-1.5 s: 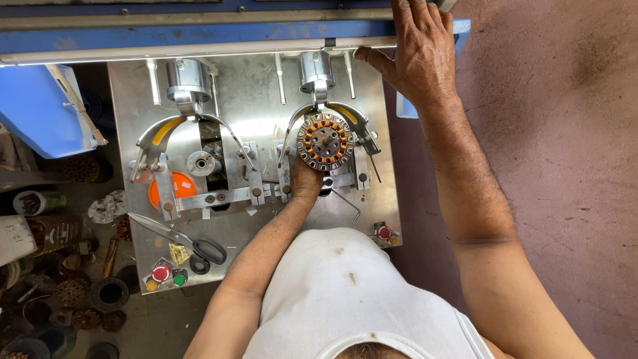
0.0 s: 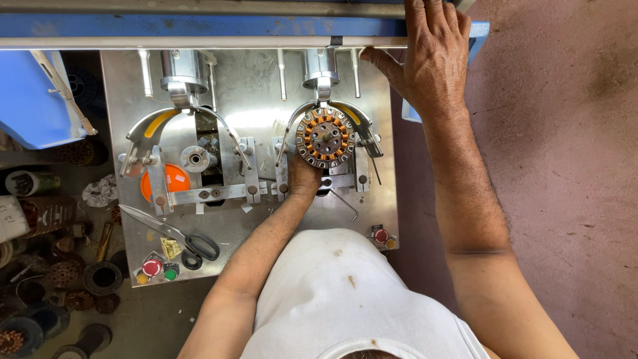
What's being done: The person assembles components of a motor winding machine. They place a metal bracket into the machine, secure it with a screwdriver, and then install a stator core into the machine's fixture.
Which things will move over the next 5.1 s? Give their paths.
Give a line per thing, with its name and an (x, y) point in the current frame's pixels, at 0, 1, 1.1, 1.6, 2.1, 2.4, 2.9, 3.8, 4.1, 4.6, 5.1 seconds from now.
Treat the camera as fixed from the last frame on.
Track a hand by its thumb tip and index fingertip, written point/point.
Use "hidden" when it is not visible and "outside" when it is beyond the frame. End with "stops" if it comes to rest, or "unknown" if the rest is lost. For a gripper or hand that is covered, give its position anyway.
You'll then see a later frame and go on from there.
left hand: (321, 156)/(316, 152) (322, 155)/(317, 153) (321, 155)/(316, 153) (321, 156)/(316, 153) (324, 153)/(317, 145) (325, 153)/(312, 140) (324, 150)/(314, 138) stops
right hand: (368, 62)/outside (368, 69)/outside (368, 70)/outside (371, 76)/outside (337, 160)/(349, 119) (338, 176)/(339, 136) (339, 175)/(337, 146) stops

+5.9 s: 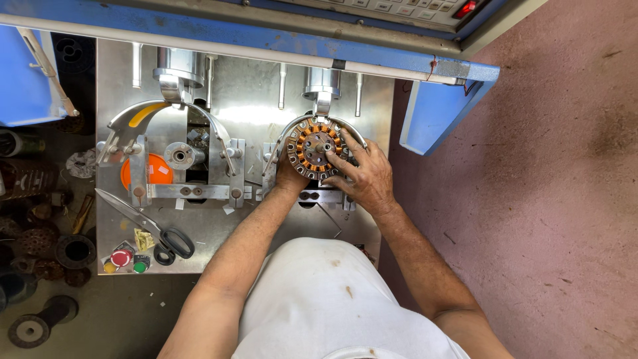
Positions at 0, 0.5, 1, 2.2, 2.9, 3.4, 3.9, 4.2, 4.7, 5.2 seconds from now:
left hand: (318, 156)/(308, 138) (317, 157)/(308, 141) (321, 178)/(304, 150) (317, 185)/(285, 154) (336, 183)/(282, 140) (335, 183)/(284, 139) (334, 183)/(284, 138) (334, 180)/(282, 134) (334, 182)/(288, 142) (320, 185)/(284, 149)
right hand: (325, 184)/(328, 155) (325, 185)/(327, 156) (383, 111)/(424, 75) (372, 98)/(426, 19) (327, 84)/(333, 84) (316, 84)/(323, 88) (318, 86)/(327, 91) (316, 82)/(331, 82) (313, 109)/(332, 80) (388, 78)/(431, 31)

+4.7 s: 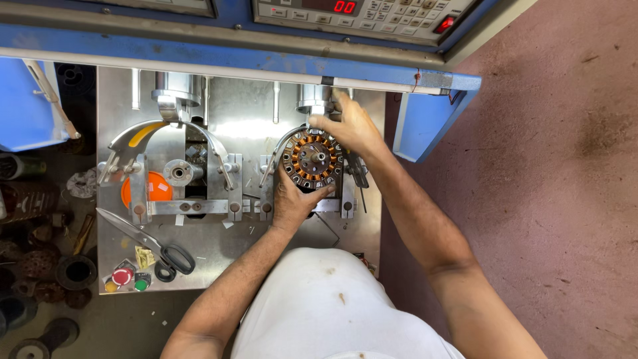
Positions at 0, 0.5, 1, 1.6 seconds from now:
left hand: (333, 190)/(286, 153) (319, 193)/(283, 160) (305, 191)/(289, 175) (310, 192)/(295, 179)
right hand: (309, 120)/(326, 91) (379, 87)/(415, 42) (368, 98)/(417, 29) (369, 97)/(416, 29)

